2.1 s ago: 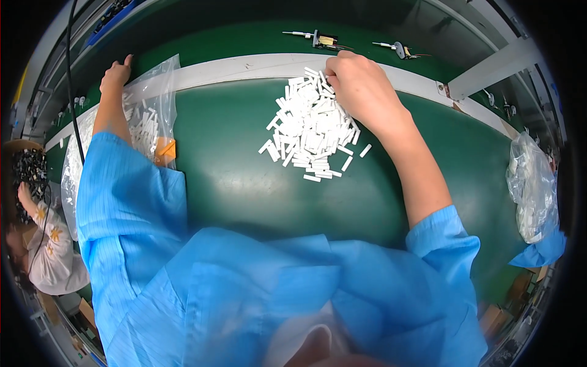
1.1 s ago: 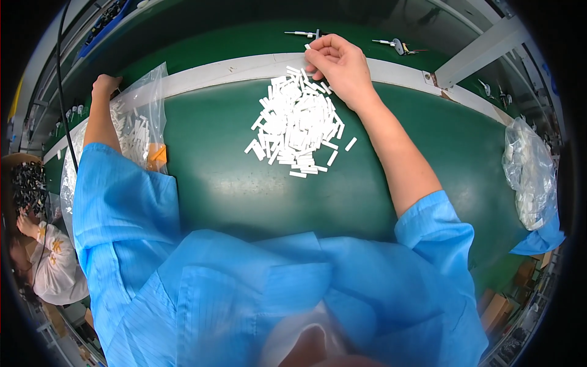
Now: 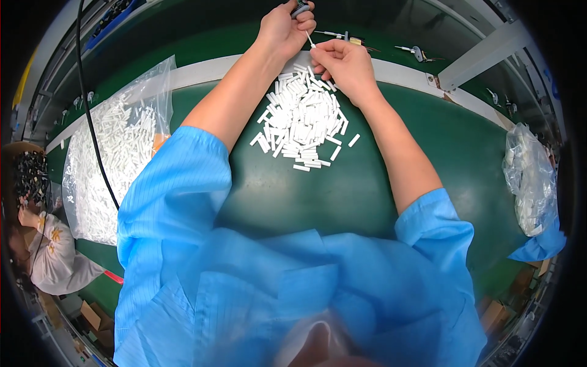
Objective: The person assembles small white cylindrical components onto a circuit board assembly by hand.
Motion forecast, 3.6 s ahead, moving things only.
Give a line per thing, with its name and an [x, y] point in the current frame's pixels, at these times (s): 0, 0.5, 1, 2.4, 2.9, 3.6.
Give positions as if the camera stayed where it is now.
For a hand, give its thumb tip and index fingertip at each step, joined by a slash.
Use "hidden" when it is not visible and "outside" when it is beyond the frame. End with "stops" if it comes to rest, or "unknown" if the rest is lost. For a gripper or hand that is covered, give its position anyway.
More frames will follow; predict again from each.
small assembly with yellow coil and shaft: [301, 9] [320, 19] [314, 14] [313, 32] stops
small white tube: [313, 46] [337, 34] [304, 37] [303, 28] stops
small white tube: hidden hidden hidden [324, 45] [319, 46] [308, 46]
left hand: [292, 1]/[300, 2] [323, 17]/[326, 20] [310, 1]/[314, 3] [290, 12]/[288, 11] [289, 11]/[287, 10] outside
right hand: [312, 53]/[312, 53] [337, 37]/[337, 36] [331, 54]/[336, 46] [321, 50]/[321, 47] [318, 52]/[319, 51] [310, 53]/[312, 50]

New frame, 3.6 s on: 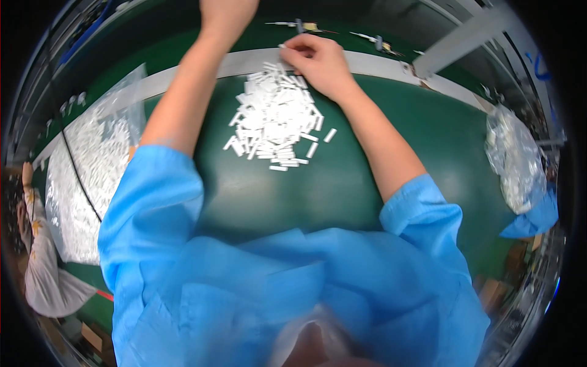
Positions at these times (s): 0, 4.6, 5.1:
small white tube: [282, 46] [270, 59] [278, 52]
right hand: [283, 53]/[285, 49] [275, 64]/[278, 65] [278, 60]/[282, 57]

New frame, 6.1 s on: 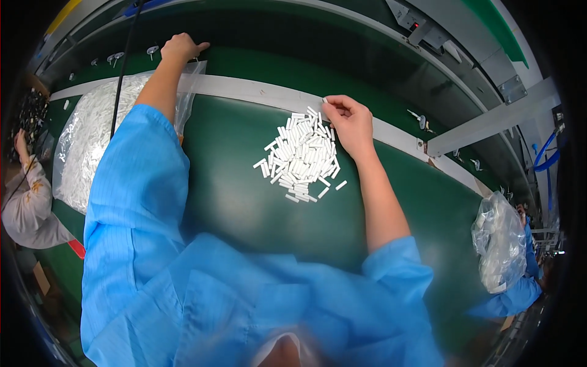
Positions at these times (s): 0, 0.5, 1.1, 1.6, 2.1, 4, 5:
small assembly with yellow coil and shaft: [194, 57] [311, 51] [328, 54] [338, 67] [347, 65] hidden hidden
small assembly with yellow coil and shaft: [152, 50] [152, 50] [152, 50] [152, 50] [152, 50] [328, 71] [336, 74]
small white tube: [325, 100] [334, 93] [327, 97] [344, 84] hidden hidden hidden
left hand: [206, 46]/[185, 45] [310, 40]/[315, 44] [325, 50]/[331, 55] [340, 65]/[346, 69] [340, 60]/[343, 62] [332, 58]/[339, 61] [341, 66]/[348, 70]
right hand: [326, 106]/[326, 103] [330, 96]/[329, 95] [325, 102]/[325, 103] [345, 89]/[343, 90] [335, 100]/[339, 99] [334, 93]/[333, 95] [347, 89]/[345, 86]

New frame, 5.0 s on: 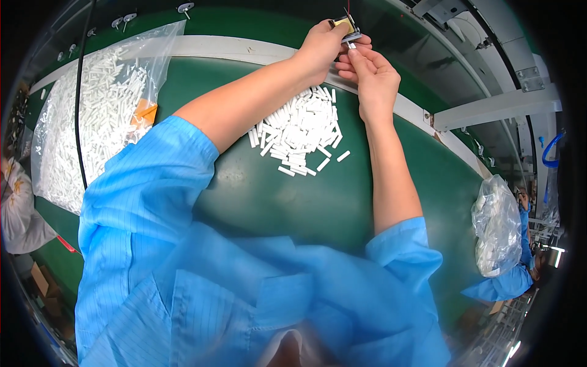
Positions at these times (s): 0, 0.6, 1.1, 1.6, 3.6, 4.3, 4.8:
small assembly with yellow coil and shaft: [346, 28] [345, 28] [339, 29] [345, 11] [361, 52] stops
small assembly with yellow coil and shaft: [185, 7] [185, 7] [185, 7] [185, 7] [320, 15] [344, 30] [298, 26]
small white tube: hidden hidden hidden hidden [326, 57] [349, 52] [346, 46]
left hand: [346, 27]/[352, 31] [341, 21]/[349, 30] [343, 24]/[350, 32] [348, 7]/[347, 16] [321, 8]/[330, 13] [348, 32]/[349, 34] [309, 24]/[305, 22]
right hand: [352, 51]/[349, 48] [346, 54]/[348, 53] [349, 57]/[354, 55] [344, 67]/[352, 67] [323, 63]/[322, 65] [341, 57]/[348, 52] [345, 104]/[360, 108]

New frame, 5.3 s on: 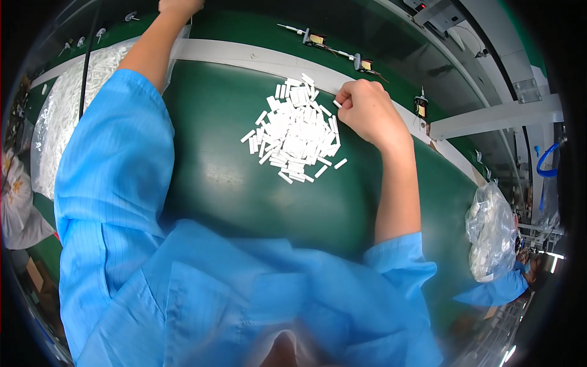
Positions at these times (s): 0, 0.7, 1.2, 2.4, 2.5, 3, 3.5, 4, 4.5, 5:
small assembly with yellow coil and shaft: [421, 106] [421, 106] [405, 85] [435, 105] stops
small assembly with yellow coil and shaft: hidden [318, 14] [301, 12] [307, 18] [309, 20] [310, 27] [331, 36] [330, 29] [322, 38] [322, 38]
small assembly with yellow coil and shaft: hidden [209, 15] [209, 15] [209, 15] [209, 15] [209, 15] [209, 15] [209, 15] [236, 11] [283, 12]
small white tube: [337, 105] [383, 52] [406, 61] [312, 63] [314, 62] [314, 61] [335, 52] [323, 43] [310, 35] [310, 35]
left hand: outside [316, 3]/[322, 10] [306, 11]/[312, 15] [307, 10]/[313, 15] [307, 10]/[314, 15] [306, 12]/[314, 17] [333, 30]/[342, 36] [335, 18]/[325, 19] outside outside
right hand: [351, 110]/[346, 104] [381, 56]/[385, 56] [409, 65]/[411, 64] [313, 69]/[313, 70] [311, 66]/[312, 68] [312, 63]/[312, 63] [335, 60]/[339, 56] [317, 67]/[322, 63] [305, 81]/[308, 81] [318, 64]/[316, 62]

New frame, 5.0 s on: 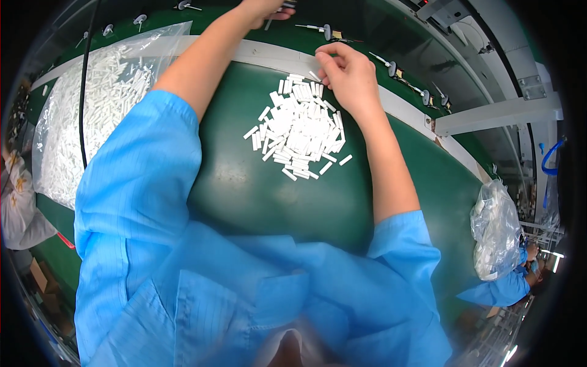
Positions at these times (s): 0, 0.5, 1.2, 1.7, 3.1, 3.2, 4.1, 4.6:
small assembly with yellow coil and shaft: [286, 6] [319, 11] [320, 15] [340, 22] [317, 27] [317, 27] [317, 27] hidden
small assembly with yellow coil and shaft: [184, 5] hidden hidden hidden [250, 7] [260, 8] [317, 14] [335, 23]
small white tube: [317, 56] [325, 52] [325, 51] [346, 41] [305, 24] [305, 24] hidden hidden
small white tube: hidden hidden hidden hidden hidden [315, 64] [324, 54] [341, 41]
left hand: outside [316, 3]/[321, 7] [313, 1]/[319, 6] [341, 24]/[350, 28] outside outside [311, 2]/[319, 7] [337, 24]/[344, 29]
right hand: [322, 59]/[320, 57] [322, 56]/[322, 58] [321, 56]/[320, 58] [343, 48]/[346, 47] [322, 74]/[321, 74] [322, 71]/[322, 71] [322, 57]/[320, 58] [340, 48]/[339, 50]

